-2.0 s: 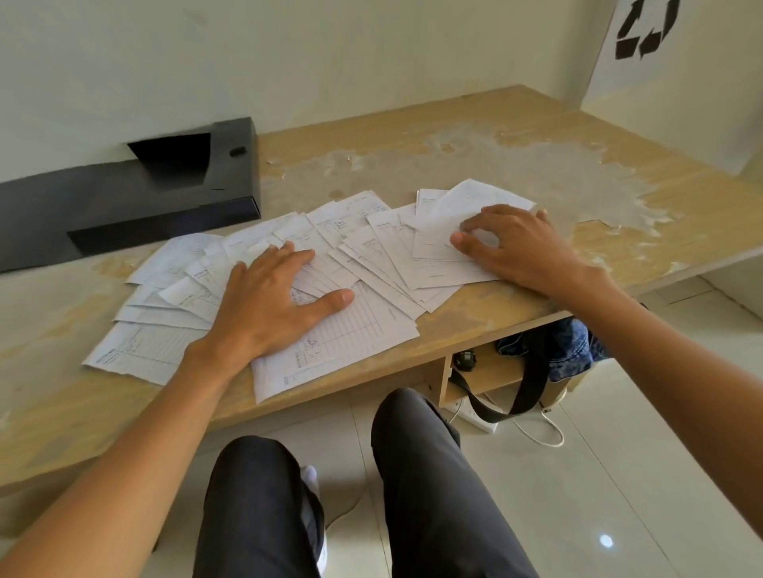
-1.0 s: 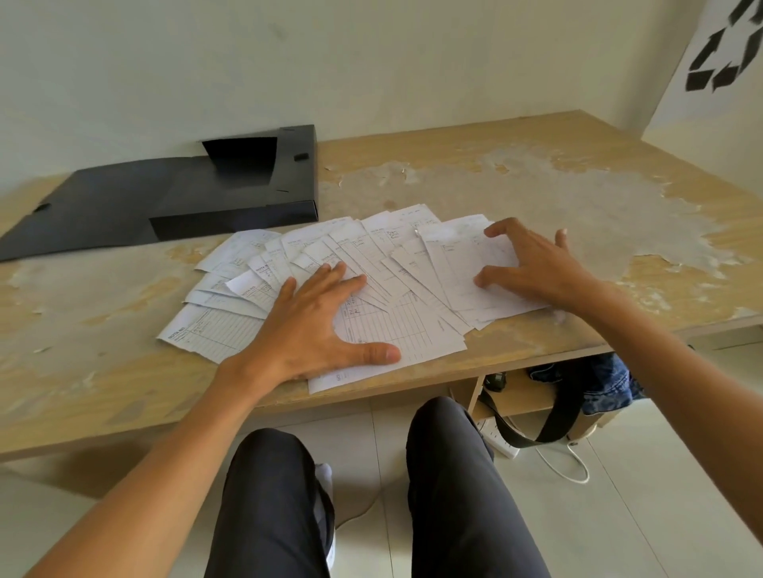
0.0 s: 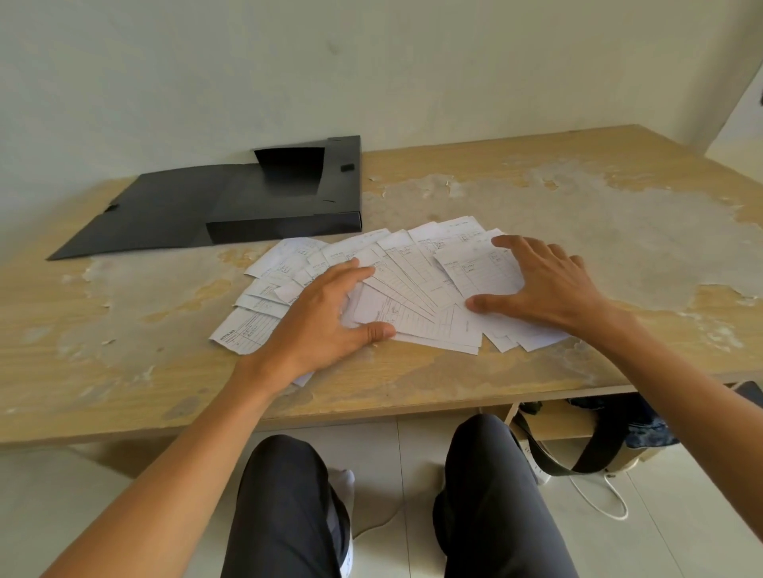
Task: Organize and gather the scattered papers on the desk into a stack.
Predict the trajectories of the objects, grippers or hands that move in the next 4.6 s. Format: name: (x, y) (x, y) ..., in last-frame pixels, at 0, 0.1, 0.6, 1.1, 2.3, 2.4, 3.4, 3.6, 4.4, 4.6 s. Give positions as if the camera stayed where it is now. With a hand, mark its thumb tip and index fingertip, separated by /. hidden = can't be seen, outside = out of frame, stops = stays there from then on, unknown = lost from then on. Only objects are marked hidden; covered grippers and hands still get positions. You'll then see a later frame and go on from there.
bunch of white paper receipts: (399, 284) (400, 284) (379, 288) (376, 286) (375, 279) (374, 275) (378, 185) (376, 150) (371, 171) (367, 179)
left hand: (395, 331)/(372, 267) (388, 317)/(365, 262) (326, 323)/(230, 286) (282, 289)/(202, 284) (367, 286)/(344, 265) (373, 285)/(350, 266) (378, 231)/(371, 188) (373, 206)/(367, 158) (379, 211)/(363, 169) (378, 213)/(363, 177)
right hand: (465, 304)/(494, 237) (460, 300)/(488, 237) (431, 294)/(457, 239) (422, 292)/(450, 242) (382, 301)/(401, 245) (382, 302)/(399, 247) (405, 226)/(405, 192) (403, 204)/(411, 162) (391, 205)/(393, 176) (386, 214)/(391, 180)

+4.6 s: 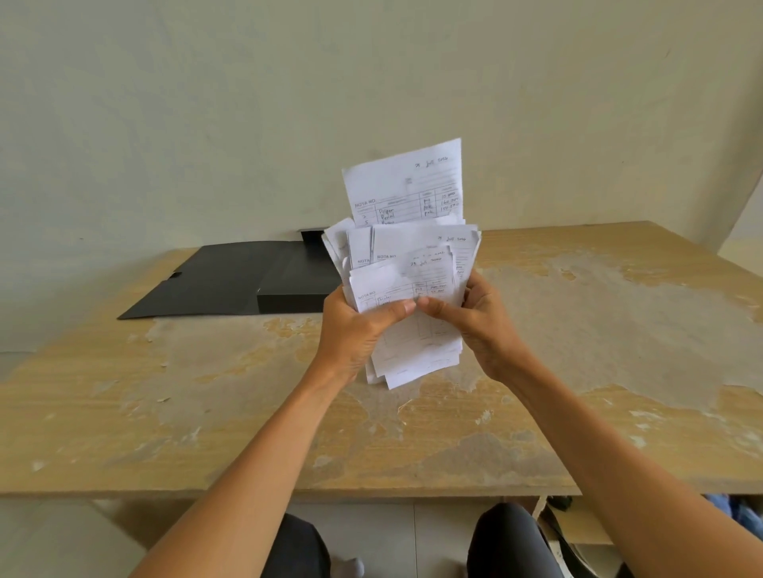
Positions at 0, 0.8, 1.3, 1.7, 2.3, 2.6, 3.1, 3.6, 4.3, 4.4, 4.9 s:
bunch of white paper receipts: (405, 274) (407, 314) (412, 307) (405, 320) (403, 312) (403, 327) (405, 343) (407, 343) (403, 329) (400, 305) (330, 302)
left hand: (413, 304)/(402, 273) (416, 293)/(407, 265) (421, 275)/(404, 251) (415, 297)/(393, 267) (383, 294)/(358, 240) (372, 315)/(368, 299) (382, 320)/(358, 288) (397, 332)/(364, 308) (378, 325)/(369, 301) (365, 297)/(354, 289) (324, 280)/(323, 265)
right hand: (420, 304)/(425, 273) (421, 310)/(427, 279) (419, 290)/(419, 270) (418, 321)/(431, 282) (413, 306)/(405, 290) (406, 287)/(425, 232) (428, 322)/(428, 305) (421, 334)/(427, 313) (423, 319)/(424, 302) (422, 301)/(421, 283) (371, 304)/(395, 266)

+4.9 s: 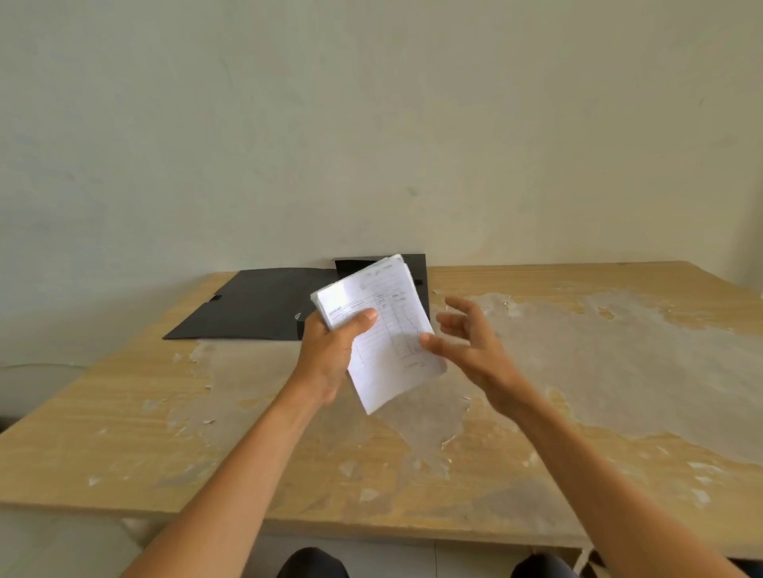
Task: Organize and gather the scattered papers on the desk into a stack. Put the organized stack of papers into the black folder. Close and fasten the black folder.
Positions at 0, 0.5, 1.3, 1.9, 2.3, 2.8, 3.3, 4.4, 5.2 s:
bunch of white paper receipts: (381, 334) (373, 311) (346, 284) (381, 293) stops
black box folder: (300, 299) (300, 299) (300, 299) (300, 299) (300, 299) (300, 299) (300, 299) (293, 288) (343, 275)
left hand: (375, 312)/(374, 298) (353, 269)/(358, 250) (333, 270)/(332, 274) (381, 285)/(376, 291) (376, 289)/(374, 288) (357, 280)/(357, 283) (242, 319)/(220, 333) (179, 287)/(169, 284) (330, 217)/(331, 203)
right hand: (421, 337)/(439, 301) (382, 295)/(380, 284) (384, 292)/(404, 280) (389, 301)/(410, 297) (389, 302)/(410, 297) (386, 299)/(410, 299) (368, 325)/(395, 306) (371, 331)/(396, 307) (394, 322)/(428, 293)

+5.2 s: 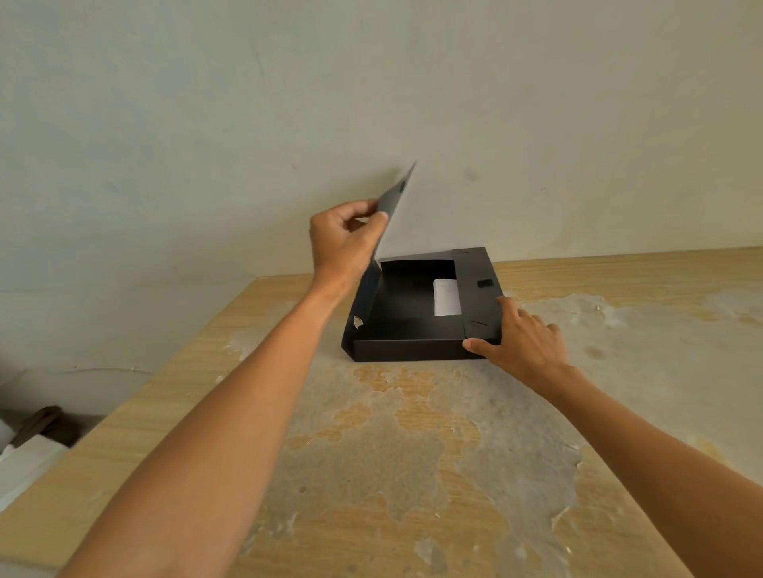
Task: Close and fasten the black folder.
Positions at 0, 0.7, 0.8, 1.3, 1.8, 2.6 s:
black box folder: (411, 298) (438, 292) (440, 293) (441, 300) stops
left hand: (383, 216)/(383, 198) (509, 295)/(508, 288) (512, 301)/(511, 295) (499, 310)/(486, 290) (483, 310)/(464, 290) (475, 313)/(466, 299)
right hand: (463, 338)/(501, 299) (487, 341)/(527, 298) (488, 342)/(528, 295) (485, 352)/(513, 294) (483, 346)/(502, 326) (474, 345)/(489, 307)

